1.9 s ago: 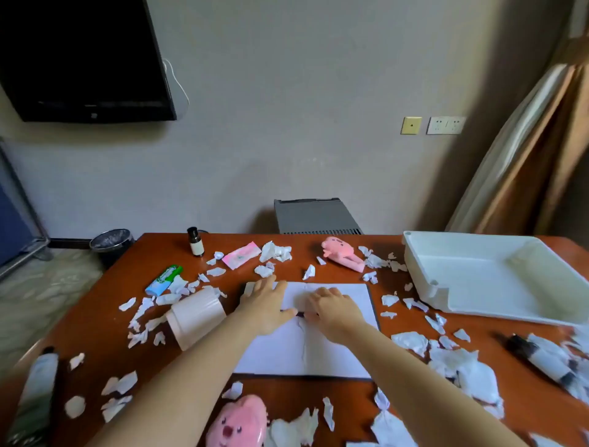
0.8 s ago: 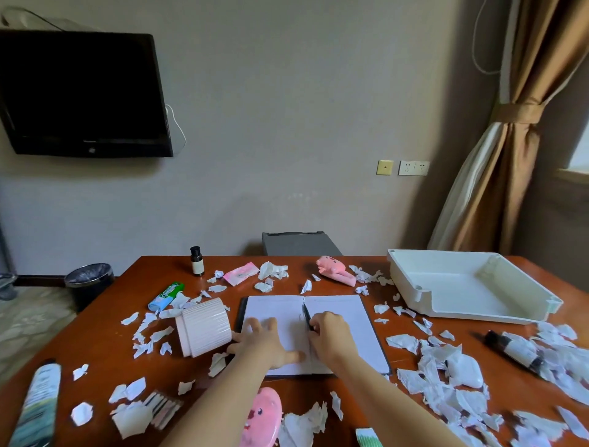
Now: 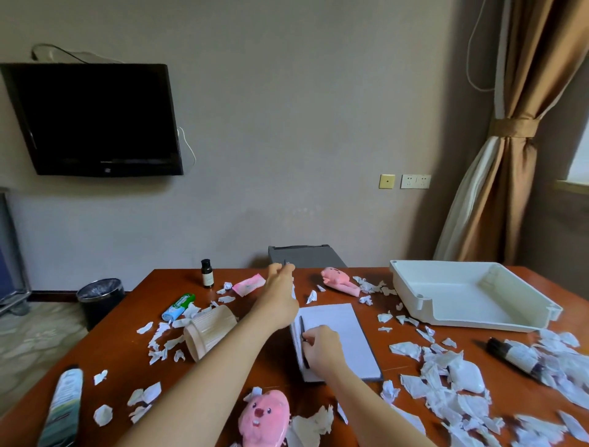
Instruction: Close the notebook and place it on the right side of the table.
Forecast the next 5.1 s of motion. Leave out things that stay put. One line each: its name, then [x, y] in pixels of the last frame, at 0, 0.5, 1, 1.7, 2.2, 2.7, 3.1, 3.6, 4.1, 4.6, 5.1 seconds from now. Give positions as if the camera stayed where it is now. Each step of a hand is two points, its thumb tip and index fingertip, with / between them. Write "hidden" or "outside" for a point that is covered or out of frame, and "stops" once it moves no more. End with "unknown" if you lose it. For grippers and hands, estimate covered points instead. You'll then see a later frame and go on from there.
black notebook: [329, 334] [332, 332] [327, 334] [327, 334] [353, 317] [565, 326] outside outside outside outside outside
left hand: [284, 299]/[292, 266] [325, 318]/[324, 301] [335, 362]/[327, 326] [334, 345]/[292, 309] [357, 318]/[324, 278] [580, 330]/[498, 269] outside outside outside outside outside/[581, 344]
right hand: [307, 339]/[304, 355] [339, 297]/[335, 292] [339, 354]/[347, 342] [339, 351]/[346, 340] [359, 324]/[363, 309] [575, 316]/[584, 296] outside outside outside outside outside

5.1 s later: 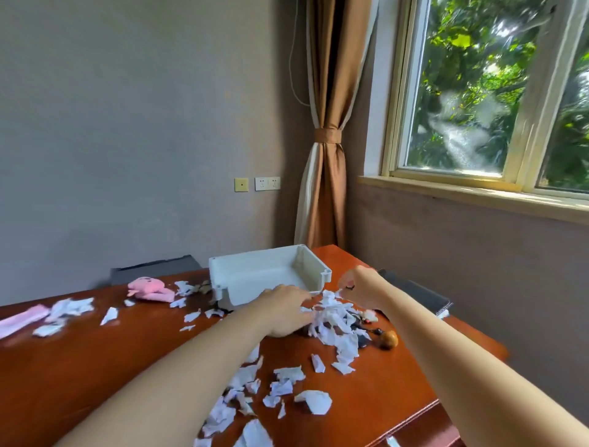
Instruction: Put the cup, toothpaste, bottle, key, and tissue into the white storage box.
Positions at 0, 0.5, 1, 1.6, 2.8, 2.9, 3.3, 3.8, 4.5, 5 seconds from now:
left hand: [319, 311]/[313, 294] [147, 354]/[158, 323] outside outside outside outside outside outside outside outside
right hand: [343, 288]/[339, 287] [199, 320]/[203, 306] [28, 344]/[47, 331] outside outside outside outside outside outside outside

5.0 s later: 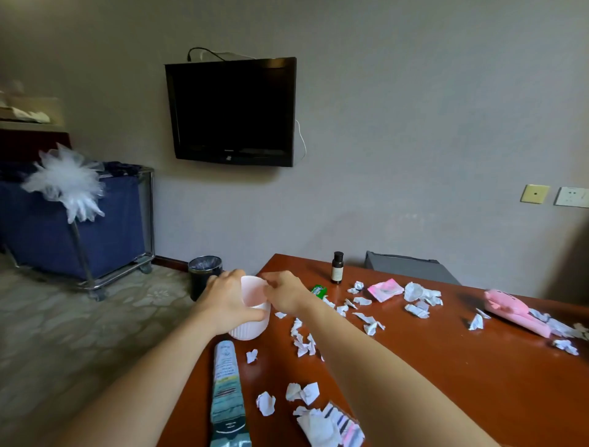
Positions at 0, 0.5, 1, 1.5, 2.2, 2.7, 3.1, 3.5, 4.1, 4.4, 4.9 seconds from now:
teal toothpaste tube: [227, 392] [227, 392] [227, 392] [227, 392] outside outside outside [447, 417] outside outside outside
round cream puff: outside outside outside outside outside [321, 436] [348, 407] [513, 356] outside outside outside
left hand: [269, 312]/[248, 283] [278, 303]/[251, 269] [256, 326]/[220, 283] [241, 390]/[227, 354] [254, 434]/[240, 386] [254, 417]/[228, 396] [277, 401]/[251, 388] [454, 324]/[439, 336] outside outside outside
right hand: [271, 289]/[260, 297] [279, 283]/[263, 284] [301, 299]/[297, 298] outside/[290, 446] outside outside/[300, 409] [346, 422]/[341, 402] [528, 371]/[513, 355] outside outside outside

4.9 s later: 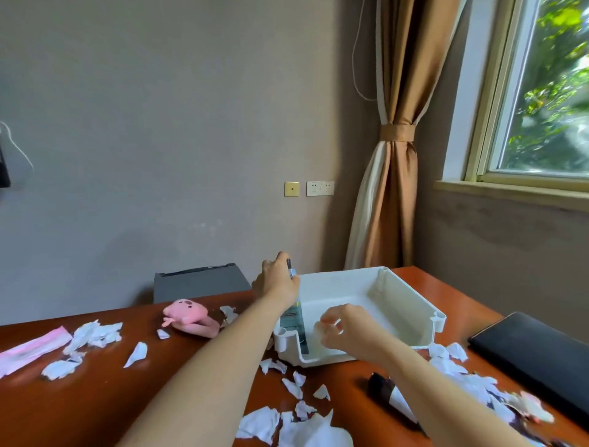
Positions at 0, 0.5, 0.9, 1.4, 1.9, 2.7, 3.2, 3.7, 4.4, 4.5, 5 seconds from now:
teal toothpaste tube: [294, 313] [293, 340] [292, 338] [290, 333] [291, 331] [292, 356] stops
round cream puff: [325, 330] [319, 346] [318, 353] [311, 348] [313, 345] stops
white earbud case: [337, 439] [337, 439] [337, 439] [337, 439] [337, 439] [337, 439] [337, 439] outside [305, 445] [302, 444] [299, 404]
small dark bottle with white label: [394, 397] [394, 397] [394, 397] [394, 397] [394, 397] [394, 397] [394, 397] [369, 401] [388, 398] [391, 400] [382, 372]
left hand: [293, 271]/[288, 264] [290, 299]/[282, 290] [291, 299]/[283, 282] [286, 297]/[283, 287] [292, 297]/[289, 293] [328, 390]/[333, 369] outside/[335, 418] outside/[300, 432] [311, 425]/[308, 399] [310, 421]/[311, 403] [303, 380]/[304, 365]
right hand: [320, 326]/[319, 322] [310, 342]/[311, 330] [308, 350]/[309, 338] [304, 342]/[305, 336] [306, 335]/[303, 334] [387, 379]/[370, 366] [405, 395]/[386, 370] [361, 396]/[372, 388] [371, 402]/[361, 357] [369, 391]/[365, 354] [371, 345]/[373, 318]

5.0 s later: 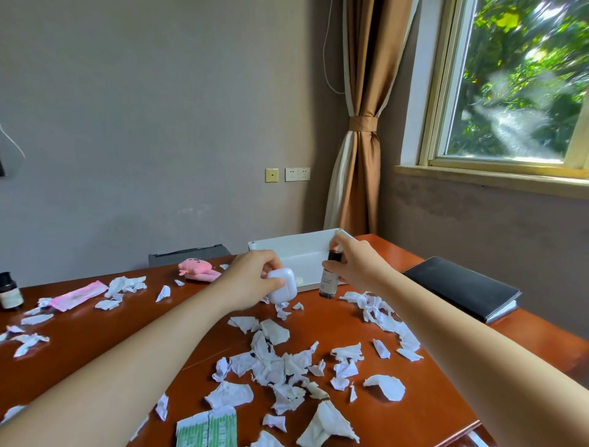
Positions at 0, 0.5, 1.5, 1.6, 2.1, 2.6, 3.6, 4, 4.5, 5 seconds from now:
white earbud case: [282, 285] [290, 253] [292, 270] stops
small dark bottle with white label: [330, 275] [320, 257] [305, 262] stops
keys with gourd keychain: [442, 320] [442, 320] [442, 320] [442, 320] [442, 320] [442, 320] [432, 310] [408, 269] [342, 322] [337, 369]
green and white tissue packet: [207, 430] [207, 430] [207, 430] [207, 430] [207, 430] [207, 430] [207, 430] [207, 430] [207, 430] [210, 444]
left hand: [284, 276]/[284, 269] [289, 247]/[290, 243] [293, 259]/[290, 254] [296, 255]/[294, 249] [315, 270]/[315, 265] [357, 341]/[353, 328] [348, 331]/[342, 349] [344, 313]/[346, 317] [249, 392]/[257, 365] [218, 445]/[230, 358]
right hand: [324, 260]/[327, 247] [317, 247]/[320, 238] [304, 252]/[304, 236] [307, 248]/[307, 234] [345, 267]/[339, 259] [433, 304]/[418, 297] [430, 276]/[426, 281] [415, 233]/[413, 238] [347, 269]/[342, 276] [333, 293]/[325, 299]

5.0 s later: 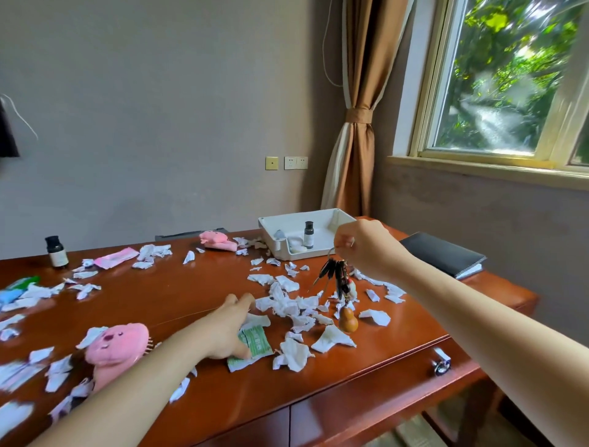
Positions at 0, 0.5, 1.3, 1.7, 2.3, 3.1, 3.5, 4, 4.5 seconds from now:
keys with gourd keychain: [343, 289] [339, 292] [336, 214] [333, 212] [320, 229] [320, 240] stops
green and white tissue packet: [250, 347] [250, 324] [283, 224] [287, 221] [297, 230] [294, 234] stops
left hand: [253, 351]/[257, 296] [250, 310]/[253, 301] [275, 215]/[277, 208] [277, 214]/[284, 209] [287, 223]/[294, 220] [295, 220]/[294, 223] [281, 210]/[280, 210] [229, 252]/[230, 246] [194, 262]/[186, 247]
right hand: [340, 240]/[333, 246] [339, 242]/[332, 247] [342, 186]/[337, 188] [341, 193]/[336, 192] [325, 213]/[318, 214] [321, 216]/[314, 218] [306, 203]/[297, 208] [256, 242]/[253, 247] [213, 261]/[216, 242]

